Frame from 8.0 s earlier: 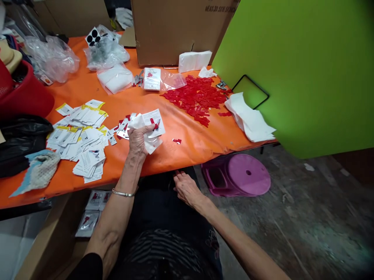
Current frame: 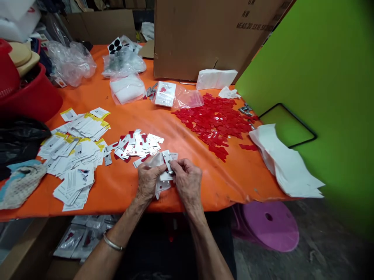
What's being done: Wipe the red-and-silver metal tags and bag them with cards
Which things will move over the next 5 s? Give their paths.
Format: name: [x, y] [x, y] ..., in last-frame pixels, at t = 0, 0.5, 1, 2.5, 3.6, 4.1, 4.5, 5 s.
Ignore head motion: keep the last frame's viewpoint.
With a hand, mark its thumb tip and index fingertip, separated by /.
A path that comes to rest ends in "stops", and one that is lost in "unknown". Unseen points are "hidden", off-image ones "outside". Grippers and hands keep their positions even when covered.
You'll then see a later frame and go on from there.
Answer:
small clear plastic bag with white backing: [158, 176] [154, 177] [149, 175] hidden [151, 193] [153, 201] [152, 197] [152, 196]
white printed instruction card: [169, 166] [167, 165] [179, 209] [176, 194] [165, 192] [173, 203] [172, 199] [169, 192]
silver metal tag: [168, 161] [167, 161] [176, 202] [167, 190] [160, 190] [163, 186] [162, 181] [161, 178]
small red plastic tab: [173, 180] [175, 195] [179, 217] [174, 198] [167, 191] [171, 181] [165, 187] [166, 180]
left hand: [167, 166]/[164, 165] [166, 165]/[162, 159] [137, 149]/[149, 158] unknown
right hand: [171, 161]/[170, 168] [169, 163]/[170, 164] [183, 200]/[186, 206] [179, 191]/[179, 186] [171, 199]/[174, 204] [171, 187]/[177, 189] [170, 192]/[174, 194] [168, 186]/[171, 184]

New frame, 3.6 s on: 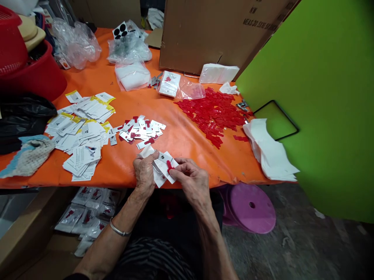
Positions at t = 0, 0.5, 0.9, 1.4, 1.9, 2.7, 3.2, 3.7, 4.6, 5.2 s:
small clear plastic bag with white backing: [154, 167] [156, 173] [156, 170] [151, 169] [146, 167] [135, 161] [121, 157] [114, 160] [127, 153] [143, 158]
white printed instruction card: [167, 166] [174, 176] [174, 172] [168, 167] [165, 161] [176, 149] [151, 181] [146, 169] [133, 158] [145, 158]
silver metal tag: [163, 164] [167, 160] [166, 156] [165, 155] [168, 157] [181, 148] [155, 178] [155, 164] hidden hidden
small red plastic tab: [169, 165] [173, 159] [168, 162] [166, 157] [166, 161] [176, 150] [149, 181] [144, 171] [145, 167] [146, 165]
left hand: [159, 151]/[153, 153] [172, 163]/[165, 159] [169, 161]/[161, 155] [167, 158]/[160, 151] [162, 154]/[155, 148] [147, 143]/[146, 145] [116, 136]/[128, 140] [133, 142]/[138, 142] [151, 150]/[156, 143] [157, 155]/[164, 152]
right hand: [173, 171]/[176, 175] [173, 162]/[178, 165] [173, 165]/[175, 167] [170, 161]/[173, 161] [171, 166]/[178, 166] [181, 156]/[185, 156] [159, 180]/[161, 180] [158, 169]/[161, 166] [151, 161]/[155, 159] [157, 165]/[159, 167]

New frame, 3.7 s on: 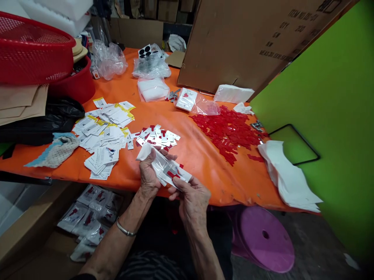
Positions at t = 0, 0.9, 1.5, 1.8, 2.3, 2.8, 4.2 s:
small clear plastic bag with white backing: [156, 162] [160, 157] [167, 163] [166, 169] [164, 169] [172, 165] [153, 109]
white printed instruction card: [175, 174] [164, 162] [169, 164] [167, 170] [165, 169] [172, 164] [152, 109]
small red plastic tab: [173, 176] [170, 172] [169, 170] [168, 170] [164, 168] [171, 164] [153, 112]
left hand: [155, 148]/[158, 148] [170, 158]/[174, 152] [174, 163]/[181, 161] [168, 157]/[174, 152] [168, 158]/[175, 157] [181, 171]/[177, 167] [170, 129]/[163, 127]
right hand: [175, 176]/[177, 175] [169, 168]/[171, 167] [174, 173]/[174, 175] [175, 173]/[179, 182] [173, 173]/[173, 170] [186, 163]/[185, 168] [163, 104]/[164, 107]

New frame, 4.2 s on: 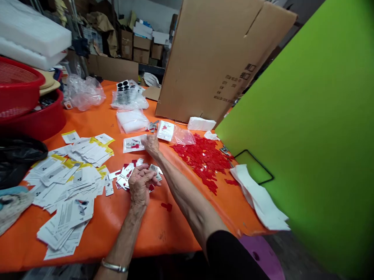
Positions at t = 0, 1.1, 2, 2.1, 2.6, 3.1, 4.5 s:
small clear plastic bag with white backing: hidden [262, 189] [178, 238] [178, 244] outside outside hidden
left hand: [155, 171]/[148, 166] [204, 227]/[198, 217] [163, 240]/[154, 229] [172, 250]/[166, 243] outside outside unknown
right hand: [145, 139]/[146, 141] [266, 204]/[258, 197] [187, 244]/[197, 258] [182, 248]/[191, 264] outside outside outside/[183, 252]

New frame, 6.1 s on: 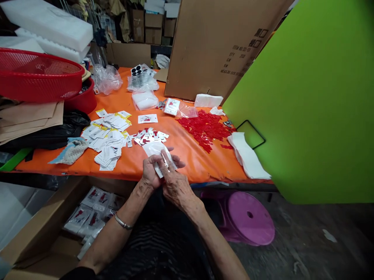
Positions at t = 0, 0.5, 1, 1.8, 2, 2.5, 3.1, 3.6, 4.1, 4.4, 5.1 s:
small clear plastic bag with white backing: [160, 157] [146, 158] [136, 156] [130, 160] [132, 167] [99, 177] [102, 163] [122, 159] [127, 159] [130, 157] [140, 156]
white printed instruction card: hidden hidden hidden hidden hidden [111, 153] [117, 153] [135, 155] [141, 157] [144, 154] [154, 159]
silver metal tag: [154, 147] [154, 147] [154, 147] [152, 149] [151, 148] [150, 146] [150, 146] [150, 146] [148, 147] [150, 151] [153, 158]
left hand: [161, 159]/[171, 148] [142, 148]/[151, 145] [137, 148]/[141, 148] [133, 150]/[134, 151] [136, 157]/[137, 159] [105, 166]/[105, 166] [109, 153]/[106, 154] [134, 153]/[127, 151] [139, 153]/[134, 153] [144, 156]/[139, 159] [152, 155]/[147, 155]
right hand: [167, 184]/[157, 158] [153, 181]/[142, 158] [142, 177]/[130, 156] [158, 146]/[157, 148] [158, 146]/[156, 148] [118, 156]/[116, 156] [121, 151]/[123, 155] [149, 152]/[145, 152] [152, 149]/[153, 151] [145, 163]/[142, 164] [165, 157]/[167, 159]

